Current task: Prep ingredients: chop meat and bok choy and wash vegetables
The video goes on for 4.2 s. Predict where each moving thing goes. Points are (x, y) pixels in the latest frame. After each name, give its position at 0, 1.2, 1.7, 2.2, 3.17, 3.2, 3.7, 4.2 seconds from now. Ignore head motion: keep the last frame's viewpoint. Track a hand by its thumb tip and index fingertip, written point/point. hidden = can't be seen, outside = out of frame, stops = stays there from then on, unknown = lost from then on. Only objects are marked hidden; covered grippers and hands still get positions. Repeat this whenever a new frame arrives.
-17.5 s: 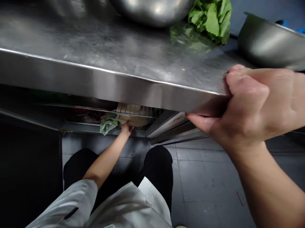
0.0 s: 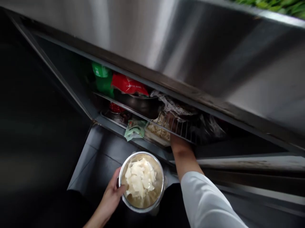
small steel bowl for pale slices: (142, 182) (278, 7) (303, 2) (303, 2) (303, 2) (303, 2) hidden hidden
lidded plastic box with green clip: (143, 183) (143, 183) (143, 183) (143, 183) (145, 177) (146, 177) (141, 178) (143, 177)
clear plastic tub of pale slices: hidden (164, 126) (164, 126) (163, 126) (165, 121) (166, 120) (167, 118) (167, 118)

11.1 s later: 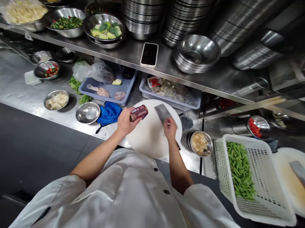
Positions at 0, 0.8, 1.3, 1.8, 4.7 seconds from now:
luncheon meat can: (139, 113) (149, 92) (158, 85) stops
piece of pink luncheon meat: (129, 119) (147, 115) (143, 117) hidden (142, 104)
black-handled cleaver: (164, 117) (169, 121) (188, 138) (155, 133) (114, 125)
blue cloth: (109, 113) (109, 113) (109, 113) (109, 113) (107, 125)
left hand: (141, 120)/(136, 112) (149, 88)/(151, 91) (142, 117)/(141, 115) (152, 104)/(150, 100) (104, 112)/(111, 112)
right hand: (165, 121)/(165, 118) (169, 139)/(170, 133) (184, 150)/(186, 151) (152, 145)/(156, 146) (127, 138)/(132, 136)

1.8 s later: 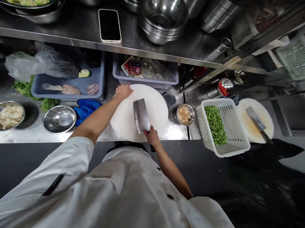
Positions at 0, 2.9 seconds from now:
black-handled cleaver: (142, 118) (94, 124)
blue cloth: (85, 110) (88, 127)
left hand: (132, 90)/(129, 87) (78, 113)/(88, 111)
right hand: (144, 131)/(148, 131) (115, 133)/(120, 129)

